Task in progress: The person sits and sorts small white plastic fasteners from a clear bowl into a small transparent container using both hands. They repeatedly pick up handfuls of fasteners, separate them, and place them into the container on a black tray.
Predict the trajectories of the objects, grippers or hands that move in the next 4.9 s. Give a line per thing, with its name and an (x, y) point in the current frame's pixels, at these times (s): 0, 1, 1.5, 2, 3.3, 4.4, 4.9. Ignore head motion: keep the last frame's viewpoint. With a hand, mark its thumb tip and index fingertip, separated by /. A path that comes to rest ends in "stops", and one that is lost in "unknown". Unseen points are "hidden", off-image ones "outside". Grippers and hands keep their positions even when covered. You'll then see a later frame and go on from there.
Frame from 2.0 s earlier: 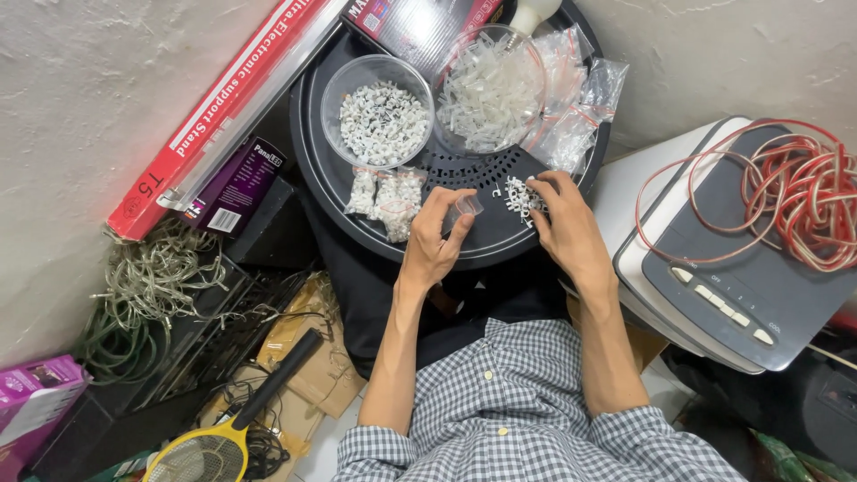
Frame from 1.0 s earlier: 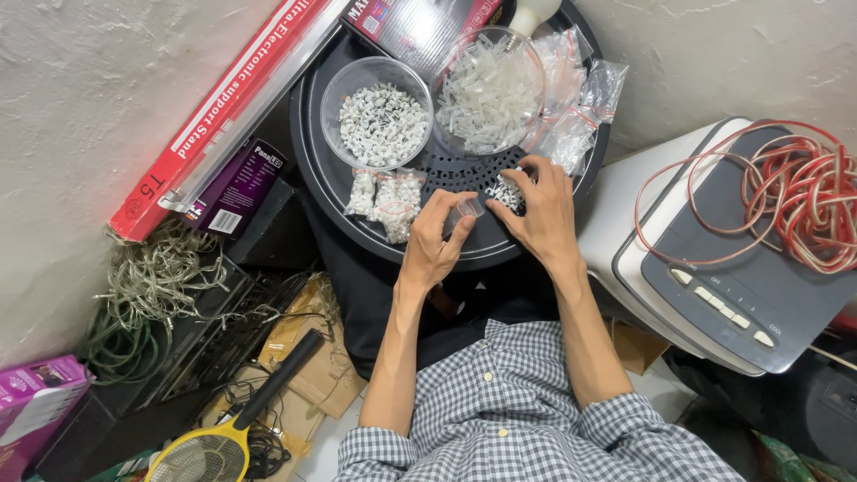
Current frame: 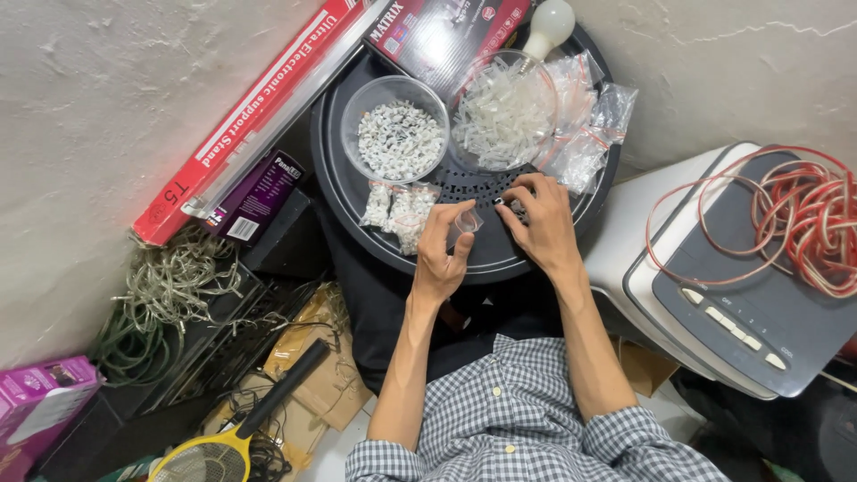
small clear plastic bag: (467, 221) (445, 219) stops
handful of white cable clips: hidden (388, 137) (387, 137) (390, 145) (394, 141) (412, 121) (435, 105)
left hand: (472, 232)/(477, 201) (461, 228)/(447, 194) (461, 227)/(448, 196) (459, 230)/(448, 198) stops
right hand: (496, 206)/(504, 201) (399, 158)/(394, 137) (400, 158)/(395, 147) (388, 153)/(404, 152) (374, 136)/(407, 148) (383, 77)/(415, 131) (432, 42)/(435, 107)

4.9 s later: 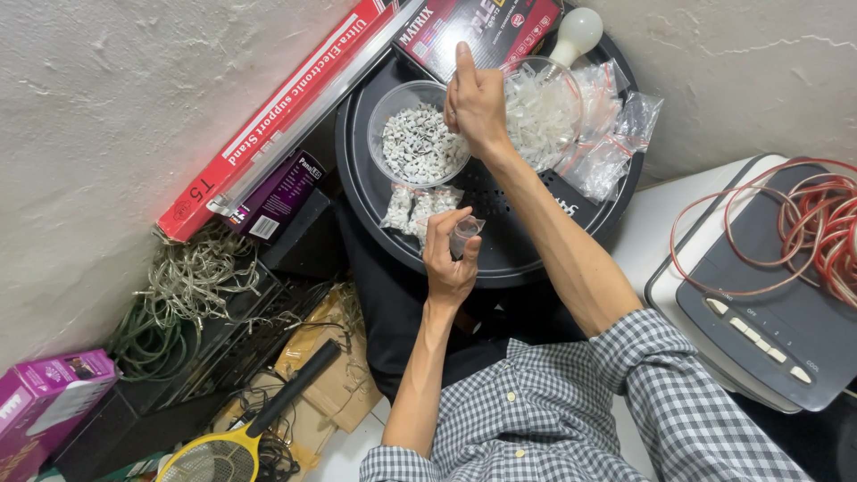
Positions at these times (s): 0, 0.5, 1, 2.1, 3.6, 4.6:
small pile of white cable clips: (565, 208) (565, 208) (565, 208) (565, 208) (538, 217) (539, 223)
handful of white cable clips: (458, 112) (560, 204) (559, 199) (543, 211) hidden hidden
right hand: (458, 51)/(458, 115) (587, 163)/(555, 215) (581, 170)/(564, 156) (554, 202)/(548, 185) (528, 200)/(526, 188) (505, 211)/(511, 210)

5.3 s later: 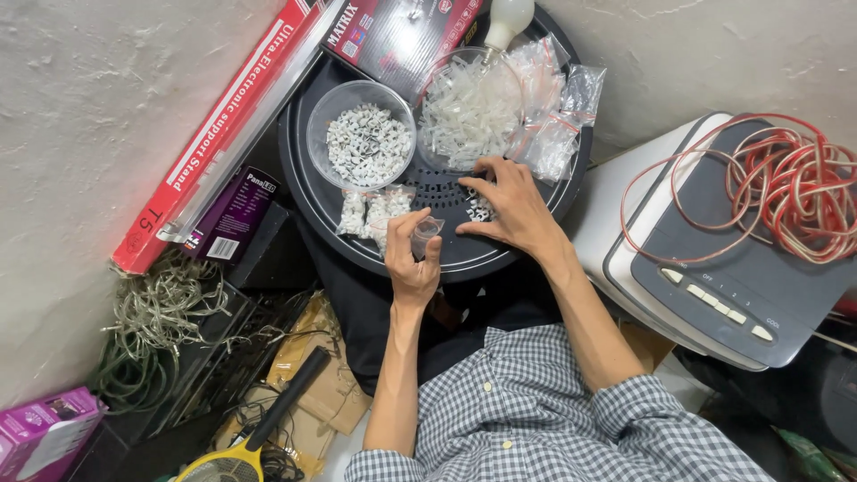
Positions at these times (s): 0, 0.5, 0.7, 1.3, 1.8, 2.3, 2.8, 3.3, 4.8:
small clear plastic bag: (426, 232) (427, 232) (428, 232) (428, 233) (428, 232) (438, 222) (457, 215) (460, 216) (460, 222)
small pile of white cable clips: (479, 206) (495, 215) (491, 215) (488, 210) (495, 208) (498, 198) stops
left hand: (443, 237)/(431, 208) (444, 238)/(432, 209) (443, 238)/(432, 209) (444, 238)/(434, 210) (444, 237)/(434, 209) (456, 226)/(444, 200) (475, 224)/(462, 196) (477, 228)/(462, 198) (470, 230)/(465, 200)
right hand: (455, 228)/(461, 181) (468, 244)/(477, 185) (469, 241)/(475, 194) (480, 216)/(472, 194) (492, 188)/(481, 186) (498, 186)/(498, 177) (475, 208)/(480, 197) (474, 211)/(481, 202) (457, 224)/(463, 223)

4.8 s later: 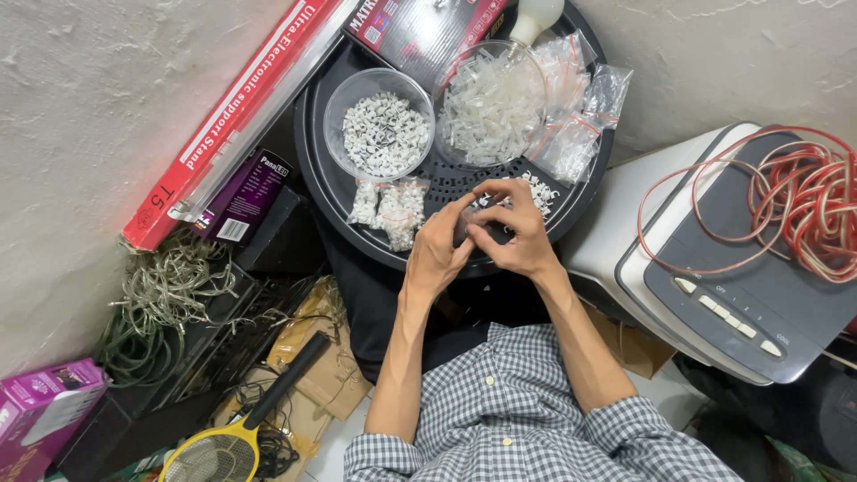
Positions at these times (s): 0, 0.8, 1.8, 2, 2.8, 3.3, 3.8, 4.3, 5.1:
small clear plastic bag: (469, 218) (464, 221) (462, 216) (464, 215) (458, 217) (448, 217) (457, 215) (460, 214) (463, 219)
left hand: (479, 227)/(476, 196) (478, 226)/(469, 192) (482, 229)/(467, 191) (479, 228)/(463, 188) (480, 226)/(466, 192) (472, 226)/(450, 195) (479, 225)/(456, 192) (480, 225)/(457, 191) (483, 227)/(471, 189)
right hand: (466, 220)/(472, 220) (465, 223)/(465, 208) (475, 201)/(481, 201) (479, 208)/(487, 203) (518, 187)/(502, 176) (475, 198)/(476, 184) (471, 198)/(475, 181) (479, 206)/(473, 186) (494, 194)/(489, 190)

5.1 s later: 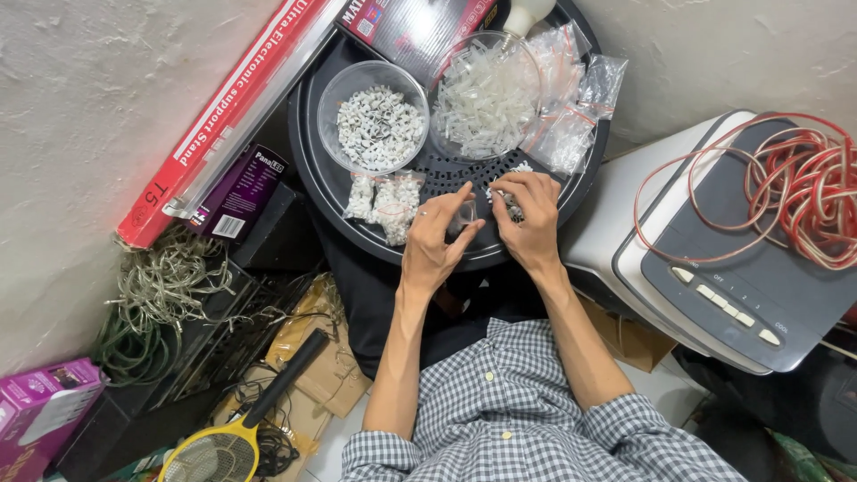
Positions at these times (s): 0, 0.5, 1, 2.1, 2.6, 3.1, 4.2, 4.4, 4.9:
left hand: (483, 221)/(471, 184) (480, 225)/(472, 180) (467, 220)/(421, 173) (476, 218)/(463, 187) (473, 216)/(460, 191) (476, 213)/(464, 188) (478, 211)/(467, 188) (479, 212)/(468, 189) (484, 214)/(475, 188)
right hand: (494, 189)/(489, 185) (488, 207)/(475, 199) (491, 201)/(486, 196) (488, 184)/(483, 181) (488, 191)/(484, 189) (492, 190)/(489, 191) (494, 188)/(491, 178) stops

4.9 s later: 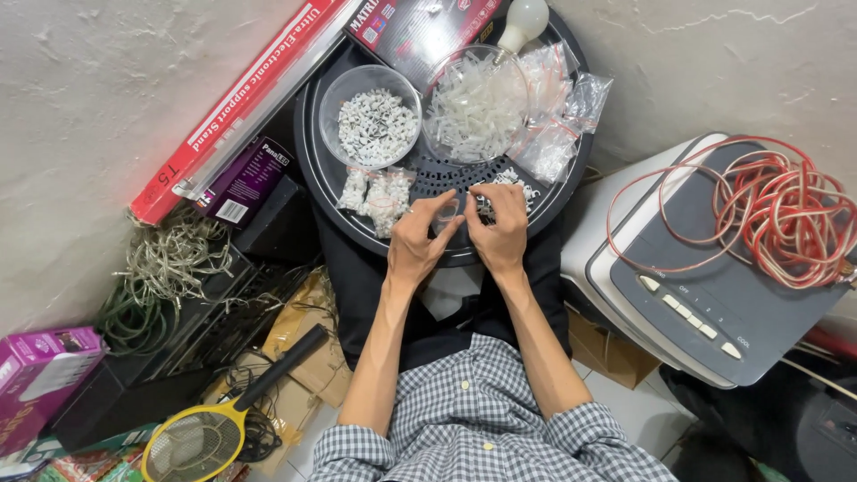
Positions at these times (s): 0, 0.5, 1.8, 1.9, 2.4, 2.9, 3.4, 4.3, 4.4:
left hand: (462, 216)/(454, 191) (464, 212)/(441, 168) (458, 208)/(452, 181) (457, 207)/(450, 181) (449, 214)/(439, 188) (452, 218)/(441, 188) (458, 221)/(447, 190) (466, 224)/(456, 192) (466, 225)/(458, 195)

